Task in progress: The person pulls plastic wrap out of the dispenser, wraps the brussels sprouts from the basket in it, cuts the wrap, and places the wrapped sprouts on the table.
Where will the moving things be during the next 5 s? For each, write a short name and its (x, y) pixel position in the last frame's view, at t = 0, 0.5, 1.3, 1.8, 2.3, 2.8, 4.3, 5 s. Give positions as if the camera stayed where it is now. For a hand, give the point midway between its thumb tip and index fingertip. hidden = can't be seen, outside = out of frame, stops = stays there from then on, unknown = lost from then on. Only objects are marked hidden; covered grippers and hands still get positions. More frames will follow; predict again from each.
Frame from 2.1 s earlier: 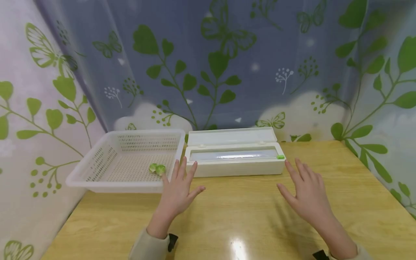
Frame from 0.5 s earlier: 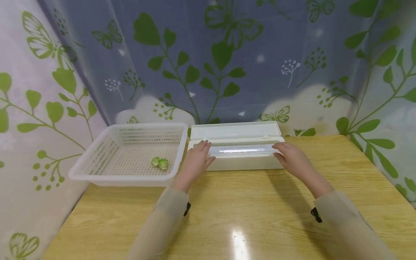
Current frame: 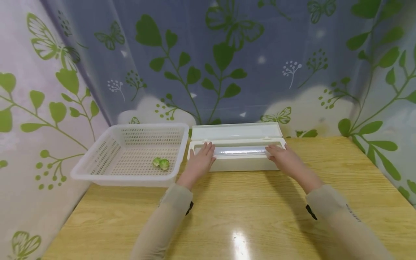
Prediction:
left hand: (215, 150) (216, 155) (215, 158) (212, 152) (211, 152) (208, 151) (205, 144) (203, 138)
right hand: (265, 152) (264, 155) (264, 154) (267, 149) (267, 149) (267, 148) (272, 144) (277, 140)

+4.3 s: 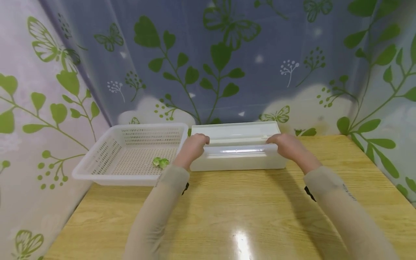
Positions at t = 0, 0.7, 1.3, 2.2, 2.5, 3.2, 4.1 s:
clear plastic wrap: (239, 145) (238, 143) (238, 142) (239, 142) (240, 142) (242, 144) (244, 162)
left hand: (204, 144) (202, 138) (201, 135) (198, 135) (197, 136) (192, 144) (194, 172)
right hand: (270, 143) (275, 139) (279, 136) (287, 134) (290, 134) (296, 140) (297, 165)

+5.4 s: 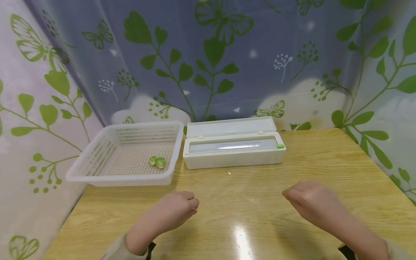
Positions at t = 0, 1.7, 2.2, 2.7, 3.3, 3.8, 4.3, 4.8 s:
clear plastic wrap: (237, 176) (238, 185) (238, 186) stops
left hand: (195, 207) (195, 215) (200, 211) (198, 215) (198, 216) (201, 211) stops
right hand: (281, 193) (284, 215) unknown

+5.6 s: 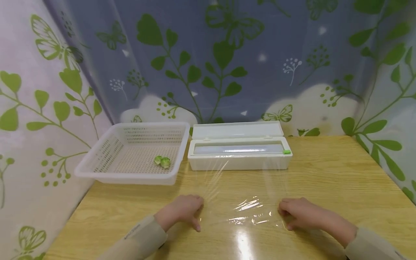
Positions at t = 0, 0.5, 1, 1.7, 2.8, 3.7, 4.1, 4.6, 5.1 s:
left hand: (200, 216) (196, 215) (192, 191) (179, 158) (155, 147) (161, 154) (162, 158) (161, 162) (160, 164)

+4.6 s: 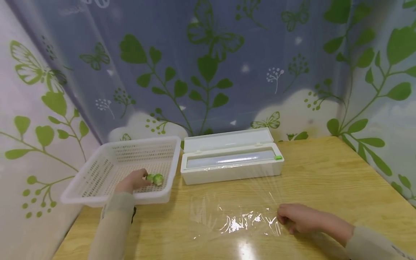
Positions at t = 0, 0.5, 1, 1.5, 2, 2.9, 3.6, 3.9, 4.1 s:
green brussels sprout: (150, 178) (148, 182) (149, 184) (143, 179) (151, 167) (196, 157) (217, 176) (228, 190) (232, 200)
left hand: (153, 177) (152, 180) (154, 182) (148, 178) (158, 166) (197, 156) (218, 175) (228, 190) (231, 198)

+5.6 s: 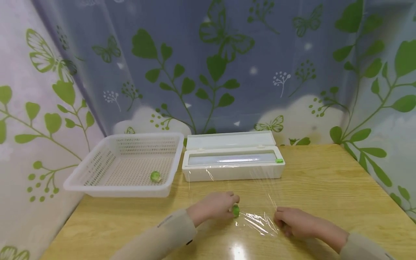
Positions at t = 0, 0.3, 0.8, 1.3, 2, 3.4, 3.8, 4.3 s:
clear plastic wrap: (237, 201) (234, 202) (235, 202) (236, 202) (236, 202) (235, 193) stops
green brussels sprout: (235, 211) (233, 210) (233, 210) (233, 210) (233, 210) (231, 201) stops
left hand: (234, 206) (218, 219) (199, 232) (196, 230) (195, 215) (196, 192) (195, 189) (196, 192)
right hand: (281, 224) (281, 225) (278, 231) (281, 234) (275, 226) (277, 200) (273, 185) (267, 185)

